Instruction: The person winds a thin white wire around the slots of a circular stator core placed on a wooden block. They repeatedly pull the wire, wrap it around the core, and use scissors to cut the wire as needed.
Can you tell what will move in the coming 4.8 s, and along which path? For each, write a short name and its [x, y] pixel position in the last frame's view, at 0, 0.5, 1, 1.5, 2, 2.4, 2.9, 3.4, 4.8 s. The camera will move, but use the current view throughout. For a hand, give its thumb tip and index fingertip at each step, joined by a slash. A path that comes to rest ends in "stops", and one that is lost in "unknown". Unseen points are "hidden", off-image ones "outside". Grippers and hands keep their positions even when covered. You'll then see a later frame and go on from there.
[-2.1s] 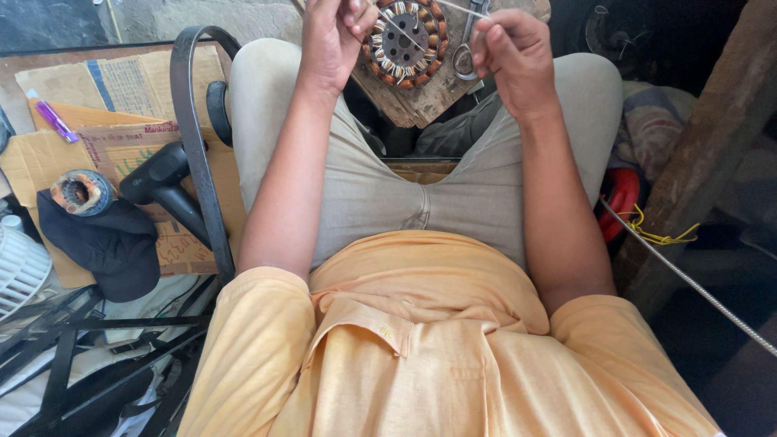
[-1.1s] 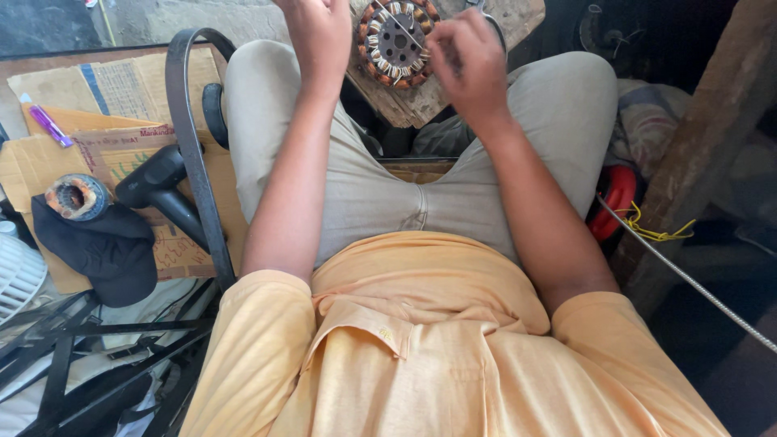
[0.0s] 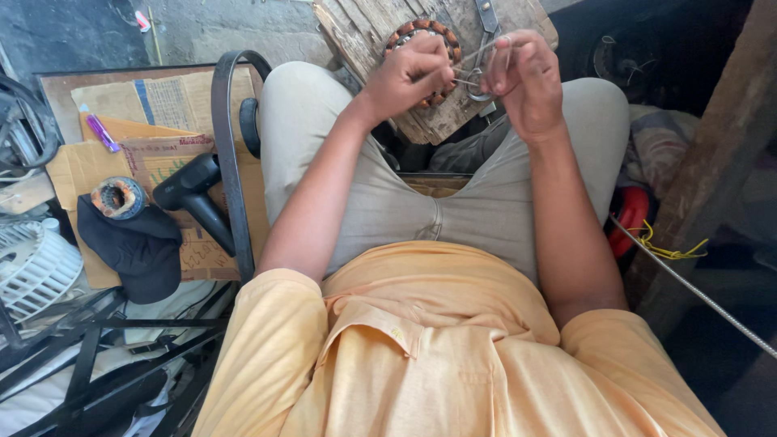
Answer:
thin white wire: [465, 76] [423, 46] [417, 55] [427, 65] [443, 70] [436, 78] [440, 75] [451, 69] [441, 73]
left hand: [450, 76]/[437, 82] [344, 1]/[351, 32] unknown
right hand: [524, 50]/[498, 55] [468, 74]/[463, 94] [454, 81]/[461, 71] [451, 76]/[459, 76] [447, 77]/[461, 74] [444, 83]/[449, 78] [458, 63]/[466, 62] [463, 54]/[470, 54] [446, 76]/[451, 66]

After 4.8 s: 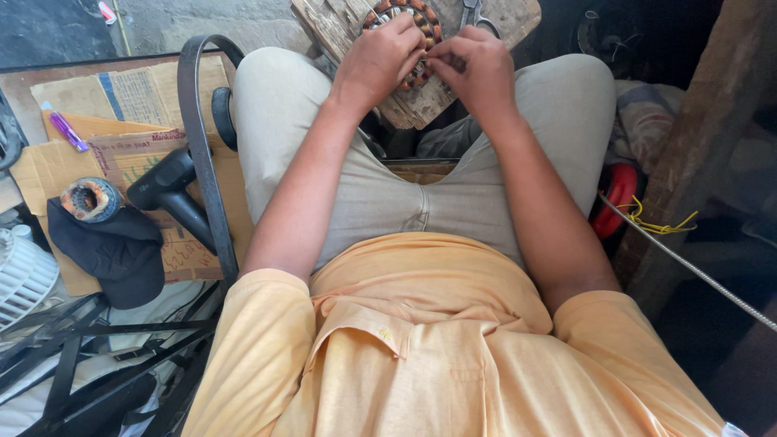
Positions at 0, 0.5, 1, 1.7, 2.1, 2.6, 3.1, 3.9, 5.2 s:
thin white wire: [426, 57] [417, 44] [416, 49] [446, 27] outside [368, 29] [390, 40] [420, 66] [425, 62]
left hand: [423, 51]/[416, 44] [422, 57]/[420, 33] [423, 60]/[412, 37] [353, 4]/[356, 31] outside outside outside [419, 58]/[417, 52] [416, 59]/[418, 47]
right hand: [431, 60]/[436, 50] [429, 50]/[436, 44] [433, 68]/[437, 55] [523, 44]/[512, 69] [534, 15]/[517, 34] [439, 65]/[443, 58] [425, 65]/[431, 61] [428, 68]/[434, 64] [432, 70]/[435, 64]

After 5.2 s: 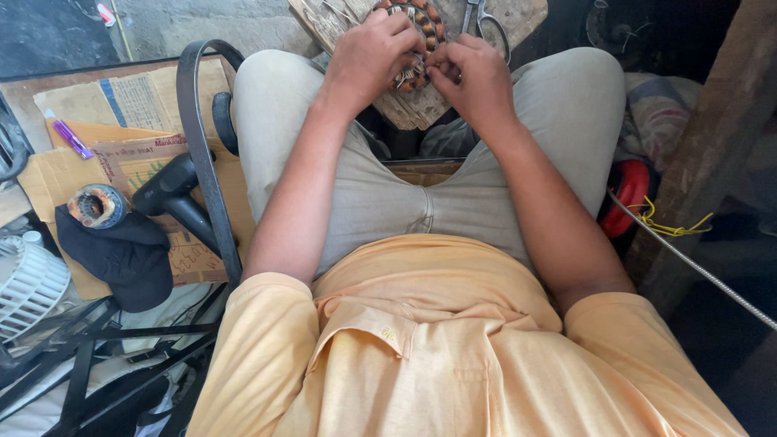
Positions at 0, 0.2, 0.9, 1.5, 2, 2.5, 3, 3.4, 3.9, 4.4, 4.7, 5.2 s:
thin white wire: [424, 63] [421, 66] [423, 67] [420, 68] [357, 20] [358, 23] [356, 22] [420, 64] [414, 69] [428, 71] stops
left hand: [414, 60]/[416, 49] [418, 60]/[418, 45] [416, 59]/[416, 55] [414, 59]/[411, 52] [415, 51]/[412, 47] [416, 55]/[422, 45] [417, 62]/[425, 48] [409, 56]/[412, 41] [412, 47]/[420, 32] [418, 54]/[419, 51] [418, 57]/[419, 50] [413, 52]/[412, 44]

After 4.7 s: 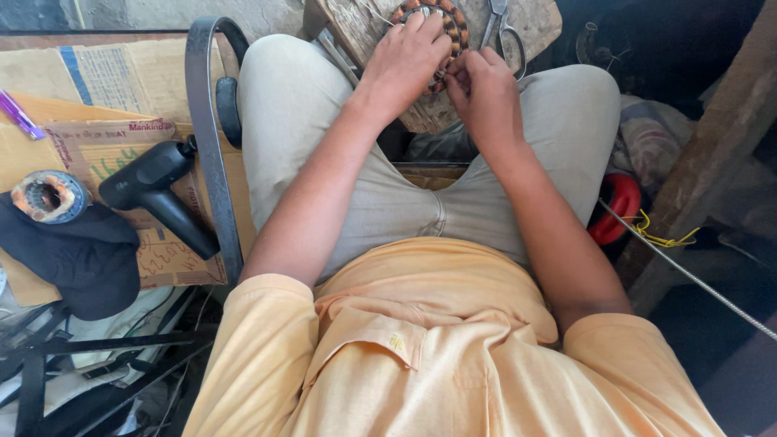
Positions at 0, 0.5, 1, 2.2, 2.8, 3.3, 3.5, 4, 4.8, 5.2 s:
thin white wire: [442, 75] [443, 71] [442, 70] [499, 77] [512, 71] [503, 61] [514, 57] [493, 36] stops
left hand: [436, 59]/[438, 52] [434, 53]/[434, 46] [432, 47]/[429, 39] [447, 77]/[447, 61] [448, 45]/[447, 48] [440, 57]/[437, 49] [438, 62]/[441, 56] [434, 62]/[430, 52] [433, 61]/[441, 46] [435, 57]/[443, 48]
right hand: [449, 78]/[456, 72] [449, 77]/[456, 73] [446, 77]/[455, 72] [591, 29]/[564, 51] [609, 46]/[598, 78] [645, 29]/[628, 30] [636, 12]/[624, 11] [449, 73]/[456, 66] stops

